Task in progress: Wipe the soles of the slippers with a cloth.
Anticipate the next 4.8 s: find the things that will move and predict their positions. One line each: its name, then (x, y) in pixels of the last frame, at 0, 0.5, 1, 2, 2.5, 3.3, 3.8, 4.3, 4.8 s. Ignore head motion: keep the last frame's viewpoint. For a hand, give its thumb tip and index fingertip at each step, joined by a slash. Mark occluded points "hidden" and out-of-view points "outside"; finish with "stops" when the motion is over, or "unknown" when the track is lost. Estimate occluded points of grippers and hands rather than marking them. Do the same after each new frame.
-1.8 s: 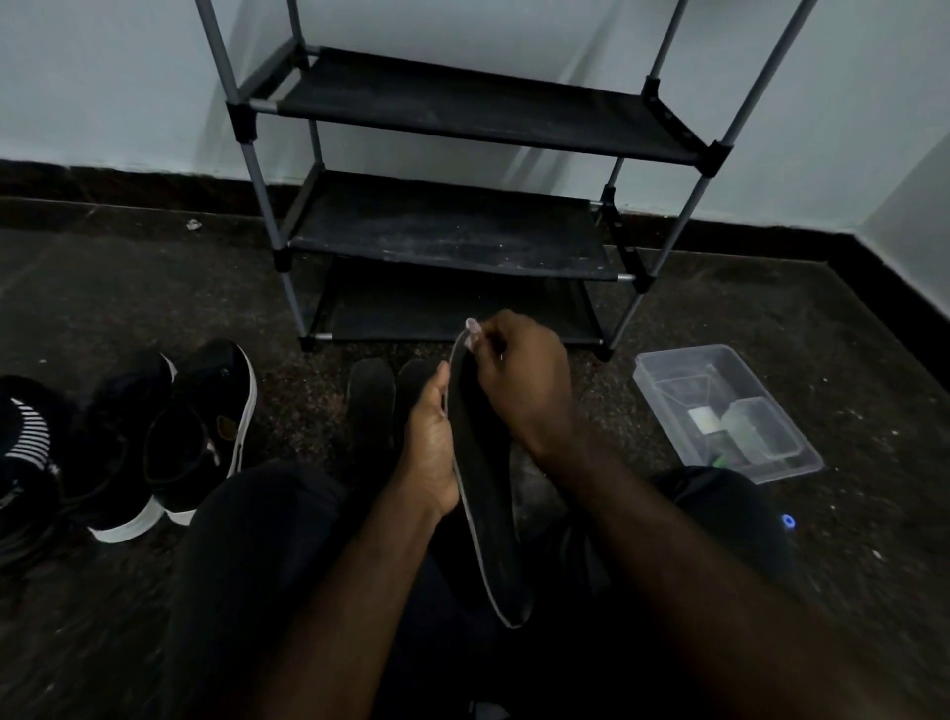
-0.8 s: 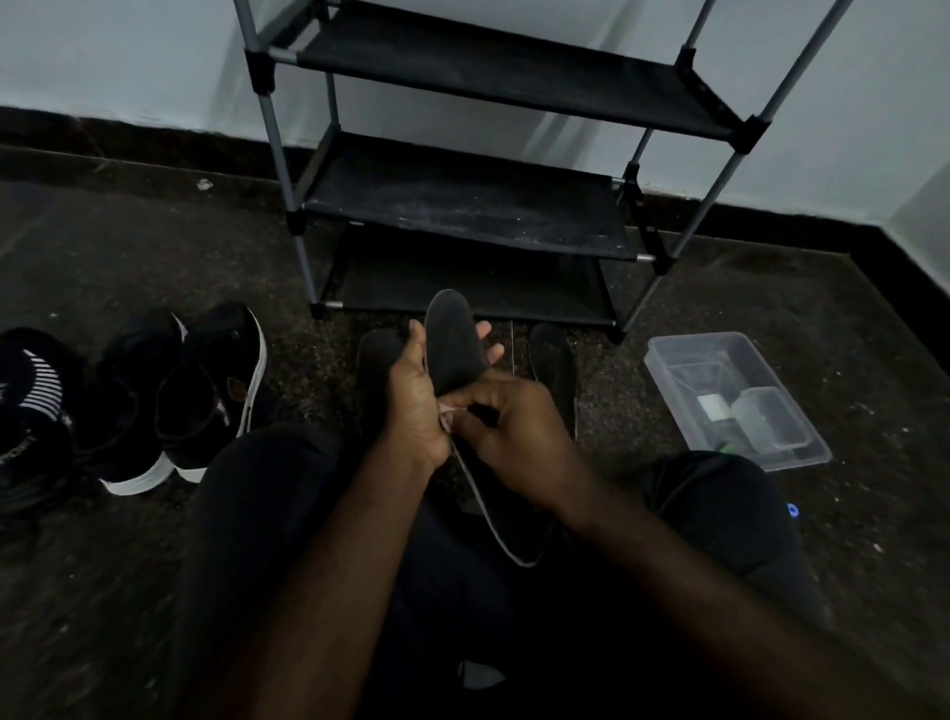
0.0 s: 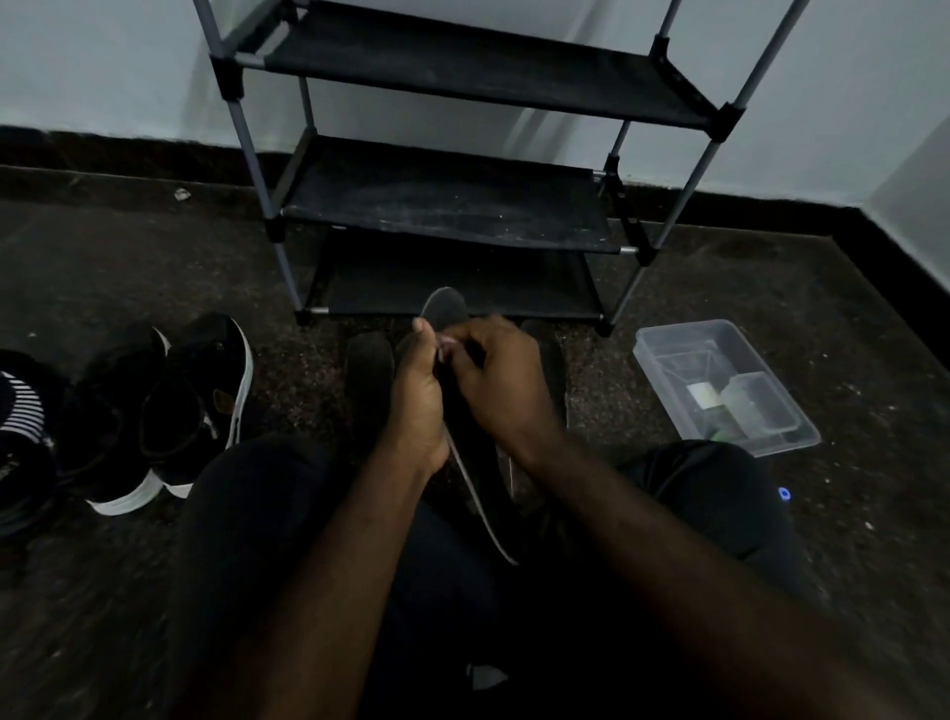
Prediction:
black insole: (469, 430) (491, 439) (474, 434) (478, 443) (473, 436) (453, 357) (408, 350) (418, 329) (446, 329)
small pink cloth: (444, 344) (478, 305) (444, 339) (446, 368) (434, 365) (456, 385) (473, 422) (448, 433) (445, 395)
left hand: (423, 324)/(475, 334) (438, 330)/(487, 335) (417, 323)/(475, 330) (423, 328)/(477, 341) (416, 324)/(477, 337) (418, 330)/(498, 351) (346, 318)/(430, 311) (389, 317)/(453, 322) (404, 326)/(489, 335)
right hand: (450, 344)/(439, 345) (480, 298)/(480, 306) (444, 336)/(443, 343) (451, 363)/(450, 371) (437, 363)/(436, 370) (454, 383)/(452, 382) (472, 420)/(471, 426) (449, 431)/(442, 432) (451, 393)/(438, 389)

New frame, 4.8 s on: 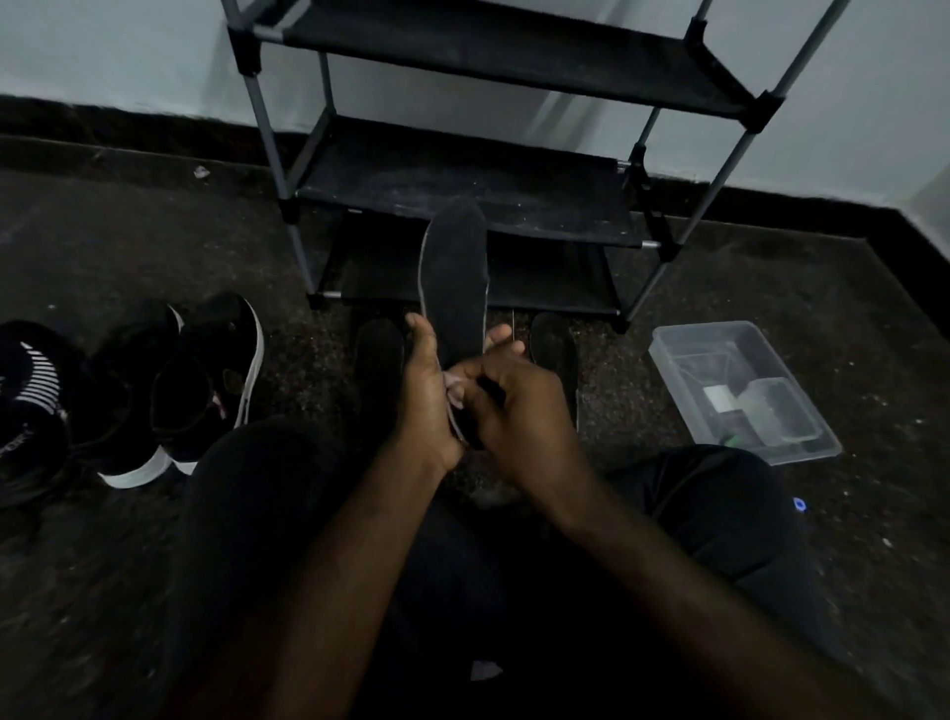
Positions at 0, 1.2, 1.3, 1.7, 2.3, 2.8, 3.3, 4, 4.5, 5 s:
black insole: (457, 319) (511, 388) (520, 390) (499, 368) (508, 359) (497, 365) stops
black insole: (558, 362) (558, 362) (558, 362) (558, 362) (558, 362) (566, 367) (565, 364) (410, 352) (411, 358) (426, 357)
small pink cloth: (453, 387) (543, 430) hidden hidden hidden hidden hidden (512, 413) (487, 399) (453, 448)
left hand: (414, 314)/(501, 327) (483, 376)/(499, 386) (495, 380)/(505, 389) (488, 410)/(468, 403) (496, 406)/(475, 391) (518, 399)/(496, 385) (521, 395)/(505, 391) (370, 335)/(456, 340) (391, 347)/(474, 354) (396, 348)/(478, 365)
right hand: (459, 386)/(445, 380) (531, 397)/(526, 413) (515, 412)/(520, 424) (497, 403)/(501, 415) (535, 392)/(522, 390) (562, 385)/(587, 395) (561, 382)/(571, 396) (501, 381)/(495, 374) (487, 403)/(485, 387) (459, 450)/(446, 447)

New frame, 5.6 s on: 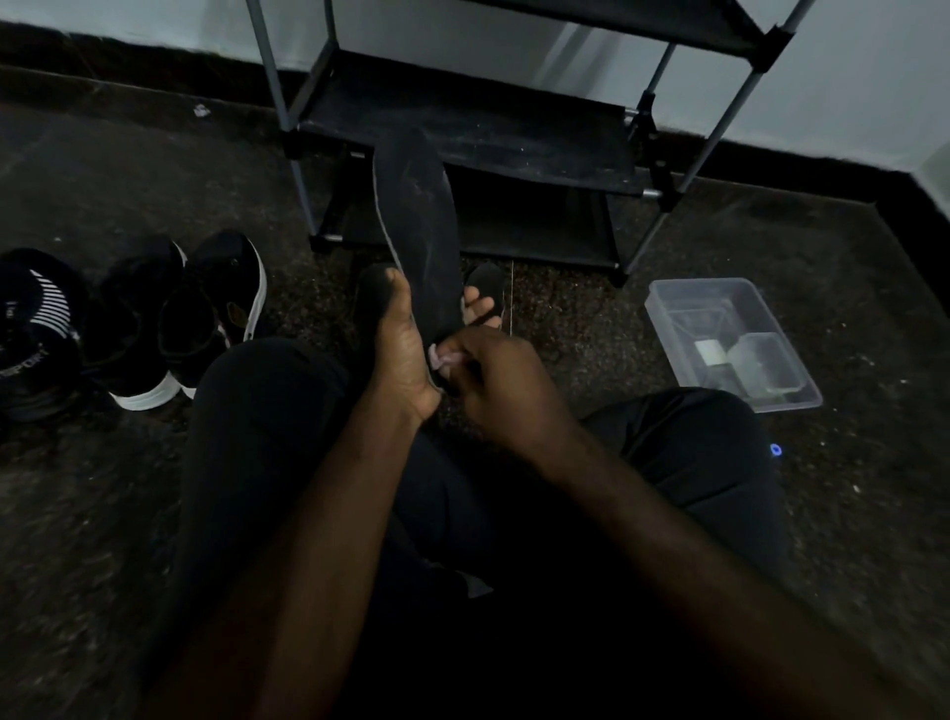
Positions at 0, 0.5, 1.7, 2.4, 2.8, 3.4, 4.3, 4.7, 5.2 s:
black insole: (427, 255) (456, 266) (444, 271) (426, 280) (444, 280) (442, 290) (458, 283) (454, 279) (472, 273)
small pink cloth: (441, 358) (459, 337) (509, 336) (440, 346) (454, 334) (448, 346) (453, 340) (444, 330) (470, 300)
left hand: (397, 273)/(468, 291) (426, 281)/(487, 293) (419, 276)/(483, 288) (398, 288)/(478, 300) (415, 291)/(486, 293) (414, 294)/(479, 299) (420, 289)/(502, 316) (404, 286)/(493, 304) (432, 291)/(497, 294)
right hand: (451, 363)/(438, 361) (468, 336)/(457, 337) (517, 343)/(519, 336) (454, 352)/(445, 354) (466, 338)/(466, 342) (460, 355)/(456, 352) (462, 348)/(451, 342) (443, 335)/(445, 339) (471, 292)/(472, 302)

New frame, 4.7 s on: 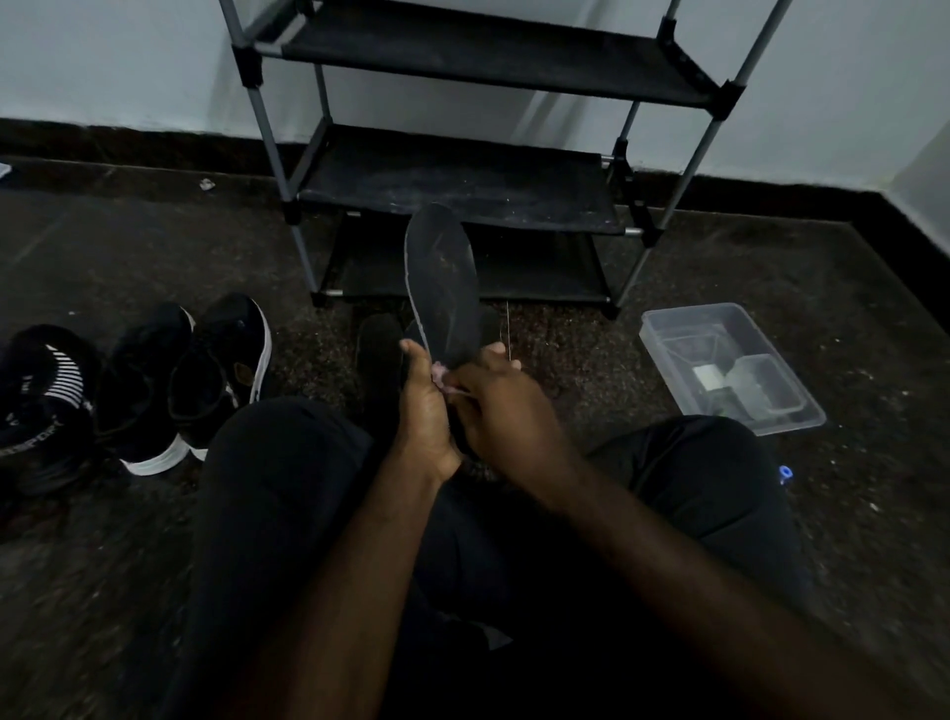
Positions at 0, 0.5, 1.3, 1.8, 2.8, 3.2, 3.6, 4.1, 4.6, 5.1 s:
black insole: (451, 330) (467, 323) (474, 320) (451, 352) (450, 370) (456, 376) (461, 379) (458, 371) (468, 376) (473, 382)
small pink cloth: (444, 379) (467, 348) (459, 357) (460, 355) (439, 385) (450, 375) (455, 368) (436, 383) (456, 374) (479, 340)
left hand: (404, 339)/(490, 349) (431, 342)/(493, 340) (440, 342)/(496, 344) (428, 336)/(480, 333) (392, 334)/(492, 348) (407, 332)/(487, 341) (412, 330)/(489, 340) (409, 334)/(487, 351) (418, 333)/(487, 340) (425, 340)/(491, 338)
right hand: (444, 384)/(445, 387) (468, 341)/(469, 350) (466, 346)/(458, 347) (477, 373)/(458, 337) (443, 383)/(436, 383) (456, 375)/(447, 376) (463, 367)/(452, 373) (452, 396)/(436, 396) (472, 378)/(454, 373) (482, 341)/(483, 348)

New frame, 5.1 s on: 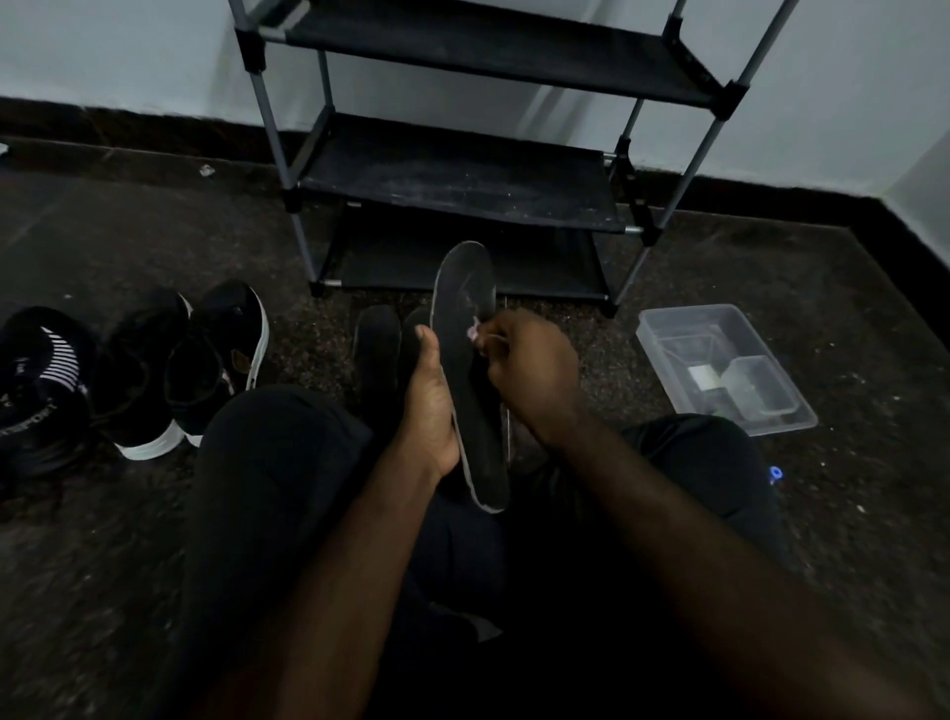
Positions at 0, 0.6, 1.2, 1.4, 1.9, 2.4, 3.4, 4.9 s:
small pink cloth: (477, 333) (434, 359) (470, 345) (440, 396) (484, 385) (479, 362) (473, 358) (455, 389)
left hand: (423, 331)/(488, 331) (407, 326)/(480, 333) (412, 330)/(481, 328) (400, 326)/(477, 337) (415, 322)/(501, 338) (432, 332)/(496, 339) (415, 320)/(489, 333) (417, 332)/(497, 332)
right hand: (479, 334)/(480, 340) (447, 367)/(438, 371) (482, 352)/(476, 353) (454, 403)/(443, 406) (480, 382)/(483, 376) (491, 364)/(480, 360) (481, 359)/(473, 357) (467, 389)/(458, 388)

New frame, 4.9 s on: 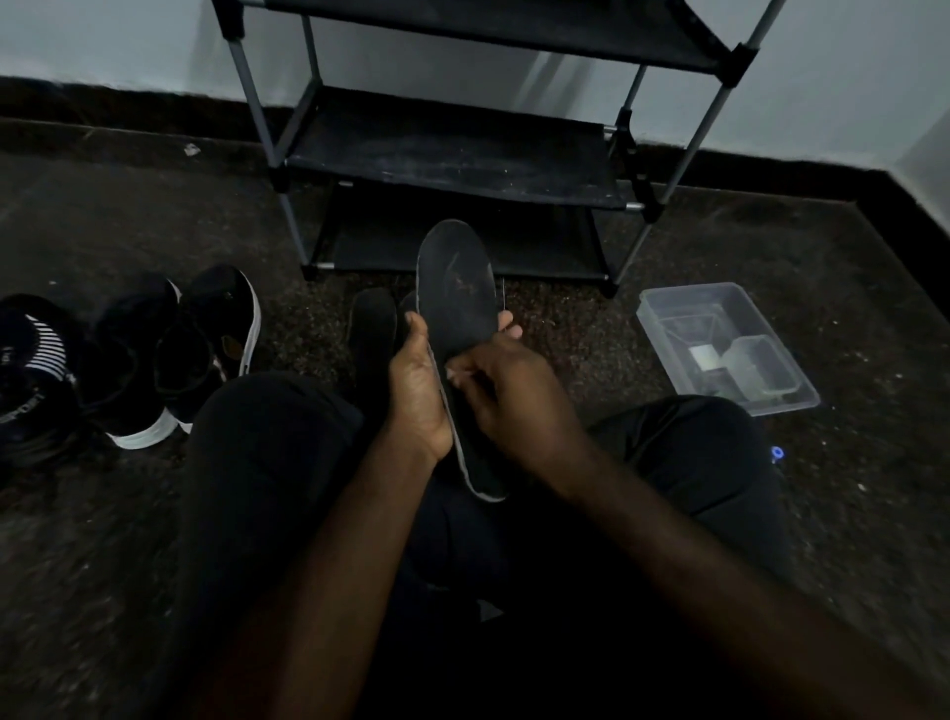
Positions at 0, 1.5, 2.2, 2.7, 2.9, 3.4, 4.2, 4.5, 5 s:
black insole: (462, 350) (452, 371) (451, 377) (451, 381) (446, 376) (452, 381) stops
small pink cloth: (451, 374) (470, 350) (455, 368) (456, 349) (433, 378) (462, 342) (457, 339) (449, 358) (461, 349)
left hand: (411, 316)/(494, 315) (388, 298)/(483, 302) (388, 299)/(490, 303) (395, 304)/(483, 305) (385, 302)/(479, 307) (397, 305)/(490, 312) (398, 306)/(486, 314) (393, 303)/(488, 311) (410, 302)/(482, 319)
right hand: (463, 375)/(454, 373) (485, 348)/(473, 350) (465, 374)/(457, 372) (466, 348)/(459, 354) (447, 381)/(438, 383) (472, 343)/(464, 343) (464, 336)/(464, 339) (456, 354)/(452, 356) (468, 344)/(463, 346)

